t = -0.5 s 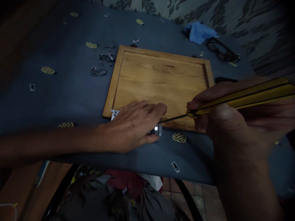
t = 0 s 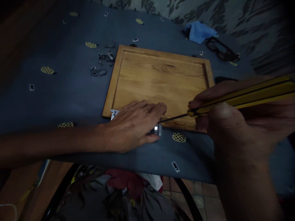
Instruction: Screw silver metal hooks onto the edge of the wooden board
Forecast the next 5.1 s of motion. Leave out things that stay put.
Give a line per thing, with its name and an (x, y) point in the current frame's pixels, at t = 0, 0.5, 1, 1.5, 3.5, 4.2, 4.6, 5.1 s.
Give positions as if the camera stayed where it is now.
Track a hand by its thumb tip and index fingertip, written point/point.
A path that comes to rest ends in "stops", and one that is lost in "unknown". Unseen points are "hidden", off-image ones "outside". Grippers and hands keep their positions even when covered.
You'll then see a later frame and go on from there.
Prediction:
yellow and black screwdriver: (227, 102) (227, 101) (226, 102) (234, 100) (218, 115) (218, 118) (220, 113) (225, 106)
right hand: (204, 103)/(205, 97) (203, 102)/(204, 95) (206, 102)/(200, 93) (214, 101)/(213, 97) (193, 121)/(198, 97) (196, 123)/(200, 105) (196, 119)/(203, 100) (196, 109)/(204, 96)

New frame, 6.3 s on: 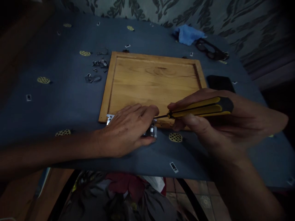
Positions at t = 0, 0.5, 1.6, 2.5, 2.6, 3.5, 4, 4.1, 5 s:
yellow and black screwdriver: (194, 110) (196, 111) hidden (211, 114) (212, 115) (205, 111) (207, 113) (206, 114) hidden
right hand: (171, 113)/(174, 106) (172, 115)/(175, 113) unknown

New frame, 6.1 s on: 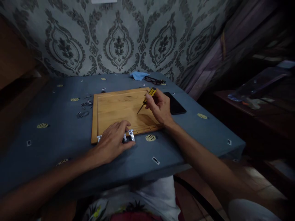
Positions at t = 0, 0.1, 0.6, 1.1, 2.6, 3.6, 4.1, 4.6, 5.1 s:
yellow and black screwdriver: (147, 99) (147, 100) (146, 101) (146, 100) (138, 115) (141, 114) (145, 112) (144, 114) (143, 117)
right hand: (145, 94)/(148, 100) (145, 94)/(148, 100) (144, 96)/(146, 100) (143, 97)/(145, 102) (135, 117)/(133, 120) (138, 116)/(135, 116) (141, 112)/(141, 118) (137, 117)/(136, 120) (135, 125)/(130, 121)

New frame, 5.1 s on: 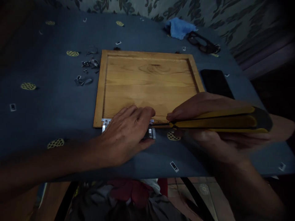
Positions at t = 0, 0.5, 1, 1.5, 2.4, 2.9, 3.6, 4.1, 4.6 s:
yellow and black screwdriver: (210, 123) (206, 120) (201, 117) (200, 123) (199, 116) (199, 119) (221, 113) (204, 115) (201, 123)
right hand: (175, 128)/(169, 121) (173, 125)/(172, 116) (162, 125)/(172, 124) (182, 131)/(182, 118) (185, 124)/(183, 114) (176, 126)/(178, 118) (190, 110)/(196, 111) (176, 115)/(189, 122) (177, 130)/(175, 119)

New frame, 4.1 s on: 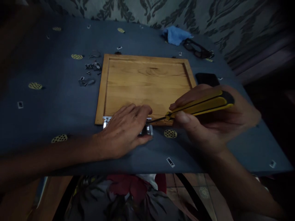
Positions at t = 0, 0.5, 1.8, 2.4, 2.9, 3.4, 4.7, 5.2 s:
yellow and black screwdriver: (191, 109) (187, 114) (190, 116) (201, 96) (180, 108) (182, 109) hidden (196, 116)
right hand: (169, 110)/(180, 115) (169, 122)/(167, 112) (164, 122)/(167, 110) (182, 99)/(181, 96) (167, 111)/(169, 112) (167, 113)/(169, 115) unknown

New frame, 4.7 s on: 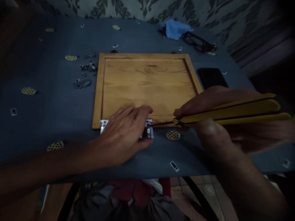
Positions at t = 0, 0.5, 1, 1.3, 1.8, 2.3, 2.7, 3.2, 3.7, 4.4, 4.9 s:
yellow and black screwdriver: hidden (202, 120) (203, 119) (204, 121) (206, 122) (218, 117) (204, 118) (200, 119) (202, 120) (202, 120) hidden

